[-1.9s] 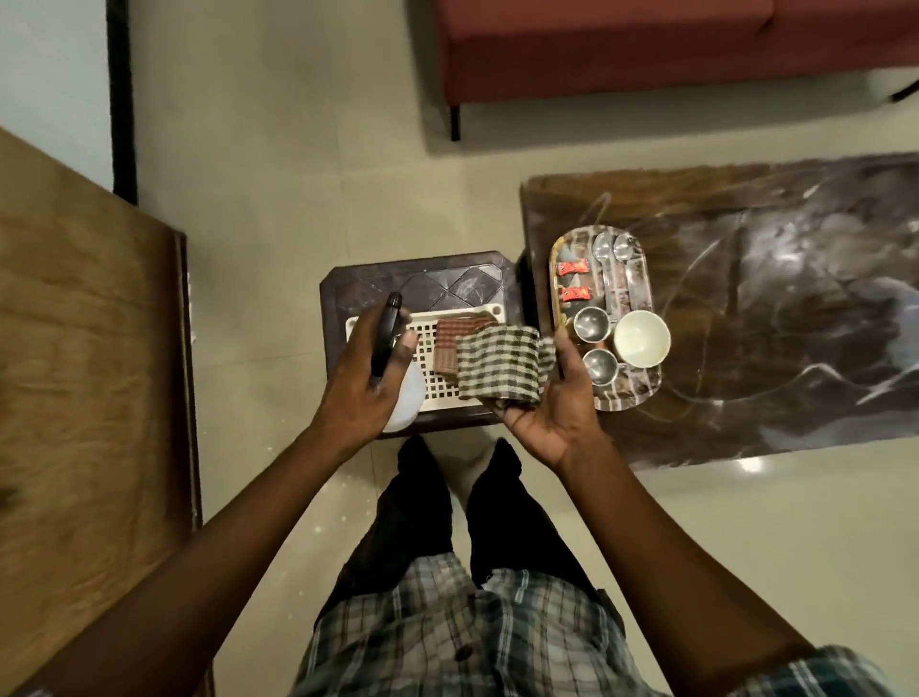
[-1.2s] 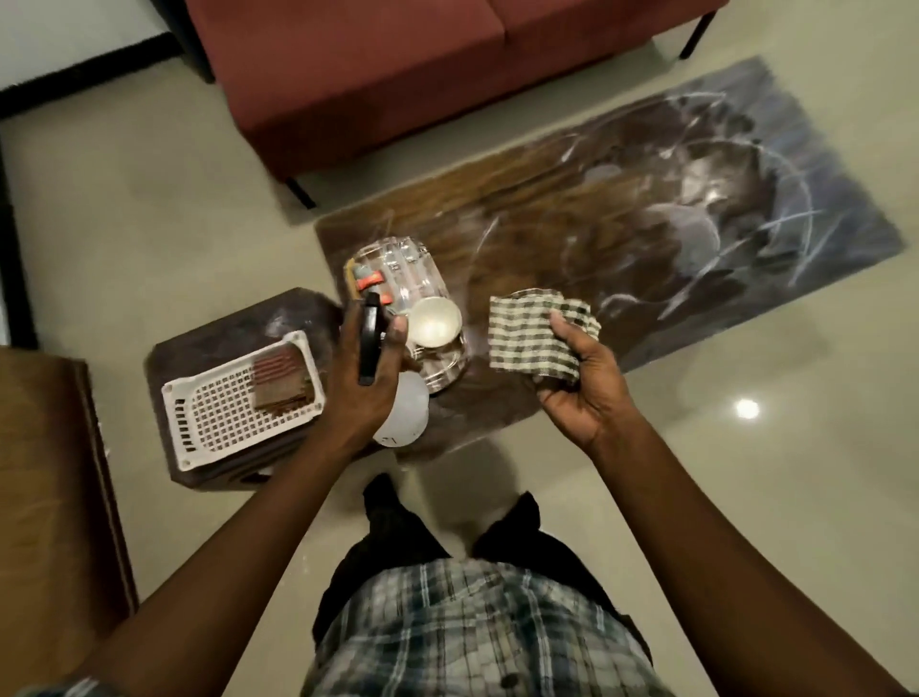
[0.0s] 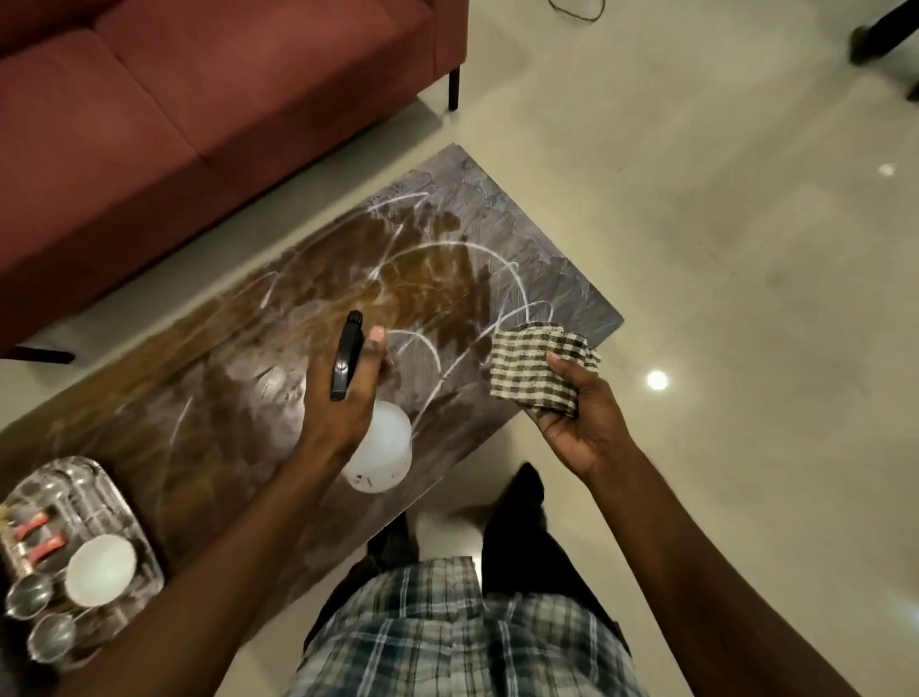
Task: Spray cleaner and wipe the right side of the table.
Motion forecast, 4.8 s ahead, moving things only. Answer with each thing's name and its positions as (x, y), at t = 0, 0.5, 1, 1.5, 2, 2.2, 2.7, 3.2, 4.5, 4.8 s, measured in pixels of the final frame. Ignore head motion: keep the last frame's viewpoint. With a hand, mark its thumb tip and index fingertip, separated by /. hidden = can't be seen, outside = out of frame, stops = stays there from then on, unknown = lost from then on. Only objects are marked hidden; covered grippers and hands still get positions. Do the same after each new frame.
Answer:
white spray bottle with black trigger: (368, 423) (455, 292) (468, 236) (478, 229) (469, 207) (467, 212) (470, 231) (513, 261) (581, 331) (587, 344)
green and white checkered cloth: (540, 368) (559, 239) (541, 181) (510, 126) (459, 201) (448, 160) (449, 167) (478, 188) (540, 280) (557, 270)
left hand: (381, 326)/(397, 355) (449, 217)/(457, 249) (467, 168)/(469, 199) (473, 184)/(474, 205) (466, 178)/(470, 190) (467, 182)/(469, 200) (474, 202)/(479, 220) (522, 232)/(520, 253) (585, 302)/(584, 331) (591, 314)/(588, 342)
right hand: (545, 361)/(532, 344) (560, 231)/(550, 230) (536, 184)/(534, 175) (499, 132)/(498, 130) (481, 207)/(452, 202) (453, 176)/(437, 156) (459, 184)/(442, 161) (491, 204)/(471, 183) (561, 289)/(527, 280) (570, 269)/(541, 260)

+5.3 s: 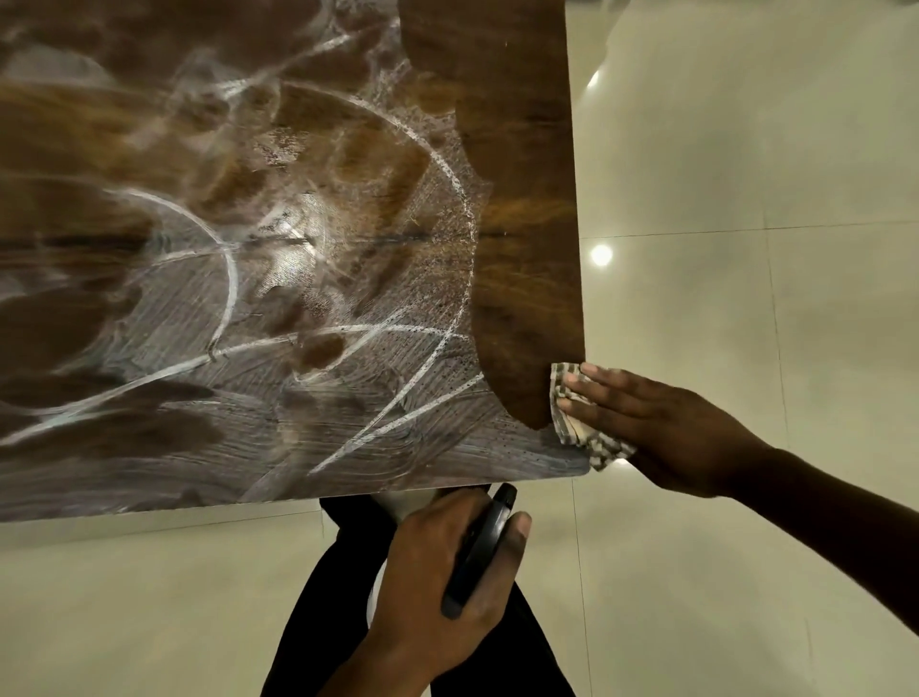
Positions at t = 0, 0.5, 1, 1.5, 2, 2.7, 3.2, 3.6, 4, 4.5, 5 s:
white spray bottle with black trigger: (471, 568) (435, 540) (371, 527) (355, 497) (301, 431) (275, 297) (306, 224) (271, 187) (231, 166) (175, 121) (150, 113)
green and white checkered cloth: (584, 414) (568, 441) (470, 463) (400, 394) (453, 233) (458, 151) (506, 13) (402, 263) outside outside outside
left hand: (525, 513)/(482, 555) (484, 497)/(448, 541) (422, 481)/(402, 522) (406, 437)/(398, 475) (355, 373)/(343, 421) (331, 202)/(318, 261) (350, 140)/(342, 219) (315, 108)/(304, 160) (268, 72)/(270, 139) (222, 36)/(214, 102) (211, 50)/(183, 114)
right hand: (610, 435)/(568, 388) (591, 456)/(558, 403) (514, 485)/(449, 453) (437, 476)/(393, 428) (457, 276)/(456, 208) (435, 216)/(435, 144) (509, 60)/outside (442, 273)/(356, 253) (397, 21)/outside outside outside

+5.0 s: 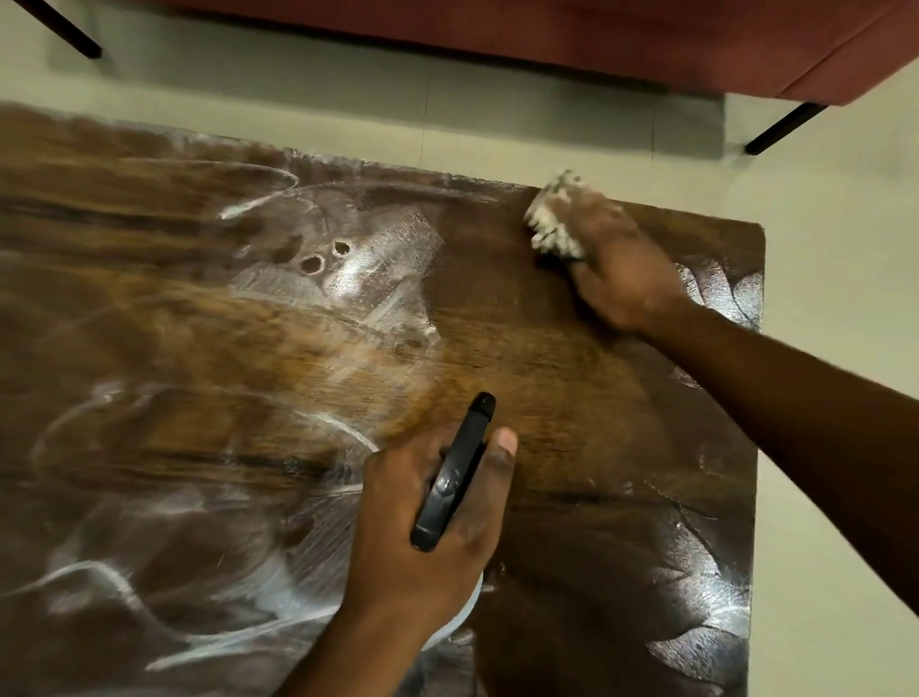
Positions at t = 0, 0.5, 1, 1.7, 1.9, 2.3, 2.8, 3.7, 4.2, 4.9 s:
white spray bottle with black trigger: (445, 503) (420, 611) outside outside outside outside outside outside outside outside
green and white checkered cloth: (557, 216) (488, 511) (429, 531) outside outside outside (447, 612) (232, 668) (344, 487) (396, 375)
left hand: (510, 433)/(477, 507) (499, 552)/(475, 617) outside outside outside outside outside outside outside (215, 617)/(210, 673)
right hand: (573, 257)/(559, 191) (551, 520)/(478, 480) (466, 596)/(416, 536) outside outside outside (433, 671)/(457, 588) outside/(254, 683) (343, 544)/(347, 464) (368, 435)/(377, 361)

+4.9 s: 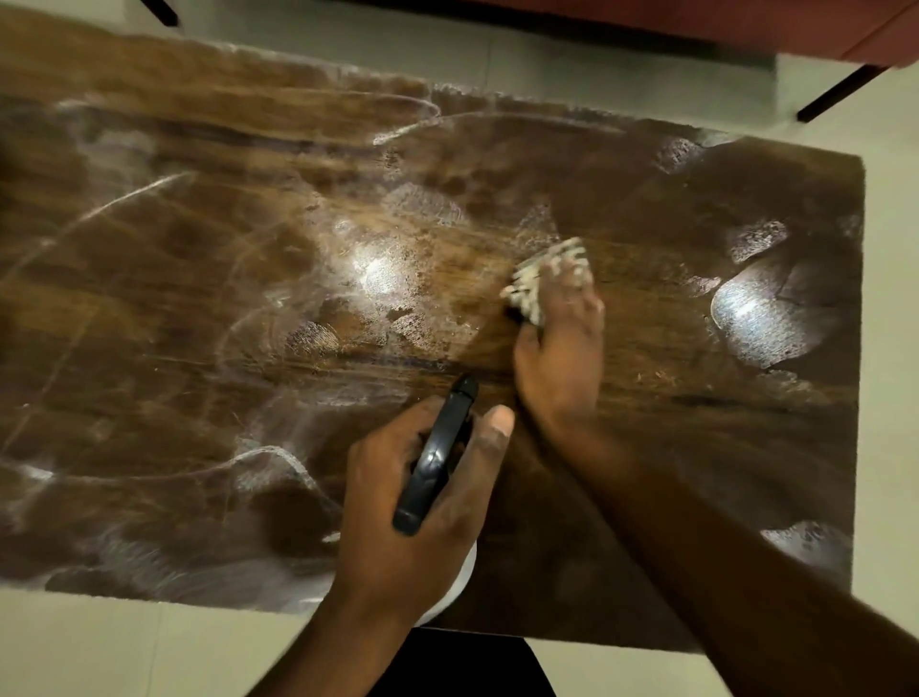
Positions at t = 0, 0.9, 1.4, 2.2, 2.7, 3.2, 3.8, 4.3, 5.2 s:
white spray bottle with black trigger: (432, 489) (482, 350) (484, 324) (425, 339) (339, 393) (223, 523) (131, 644) outside outside
green and white checkered cloth: (546, 279) (440, 277) (537, 128) (394, 260) (444, 111) (438, 279) (400, 455) (342, 601) (456, 518)
left hand: (502, 411)/(481, 469) (535, 275)/(510, 337) (535, 255)/(522, 297) (468, 252)/(456, 305) (389, 313)/(382, 367) (281, 477)/(288, 493) (210, 603)/(153, 670) outside outside
right hand: (516, 334)/(526, 268) (495, 319)/(445, 281) (522, 205)/(512, 146) (471, 314)/(419, 285) (453, 151)/(441, 91) (467, 311)/(438, 244) (435, 487)/(401, 426) (368, 661)/(334, 594) (427, 573)/(458, 505)

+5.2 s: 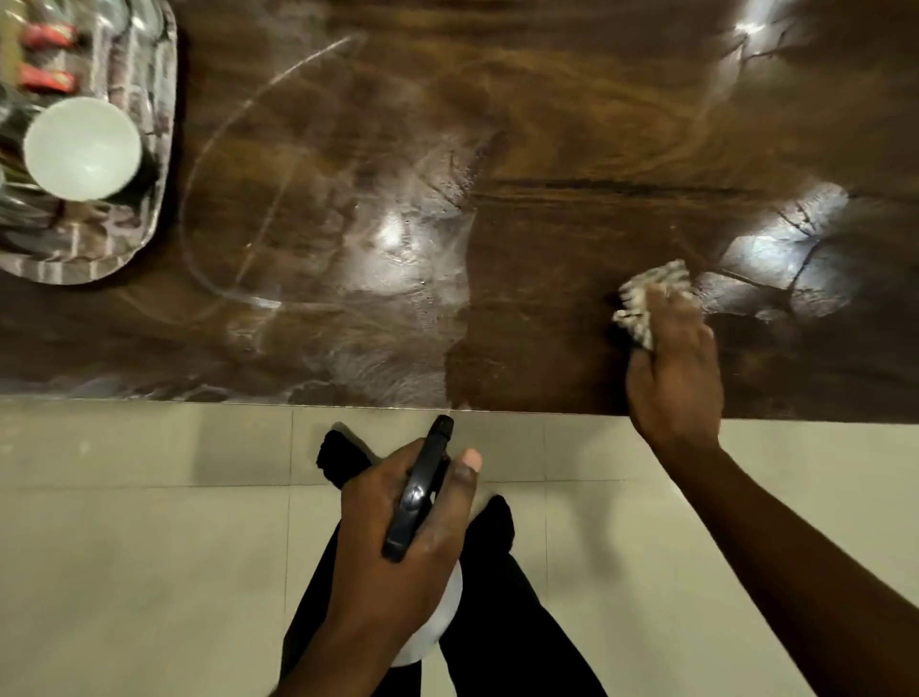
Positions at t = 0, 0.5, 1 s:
white spray bottle with black trigger: (419, 539) (318, 475) (273, 401)
green and white checkered cloth: (653, 302) (431, 328) (339, 308)
left hand: (466, 456)/(438, 512) (388, 384)/(358, 447) (342, 330)/(321, 380)
right hand: (633, 353)/(647, 297) (470, 360)/(433, 311) (335, 365)/(343, 315)

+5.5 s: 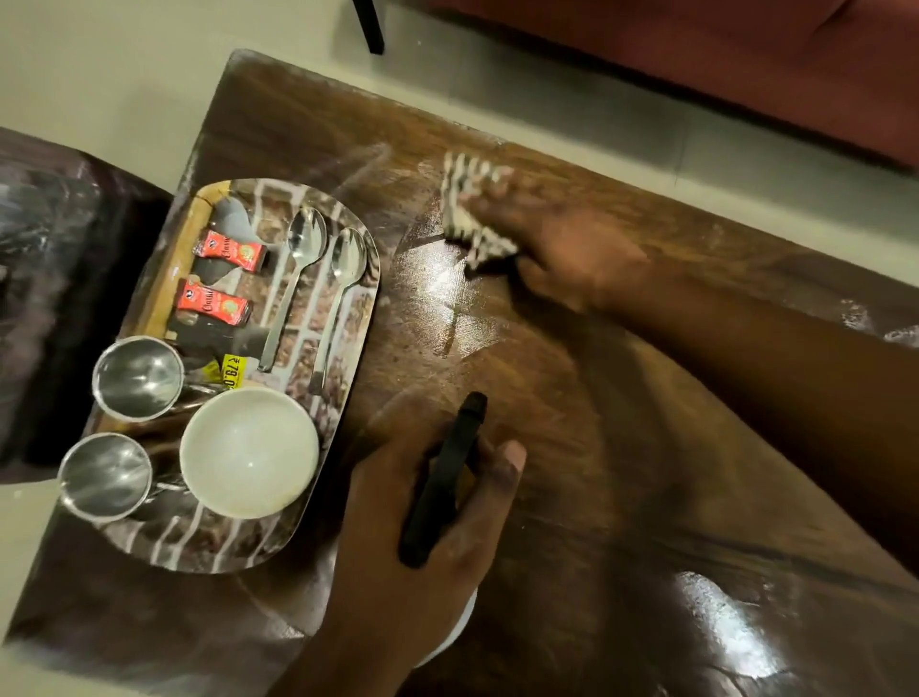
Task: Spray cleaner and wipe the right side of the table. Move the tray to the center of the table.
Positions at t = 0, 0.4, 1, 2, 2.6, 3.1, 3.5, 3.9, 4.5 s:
white spray bottle with black trigger: hidden (423, 592) outside outside outside outside outside outside outside
green and white checkered cloth: (475, 208) (412, 434) (435, 380) (427, 684) outside outside (358, 637) (366, 653) (366, 653)
right hand: (498, 255)/(454, 193) (462, 481)/(412, 439) (451, 449)/(422, 372) outside/(421, 696) outside outside outside/(333, 654) (351, 476)/(356, 430) (303, 199)/(296, 200)

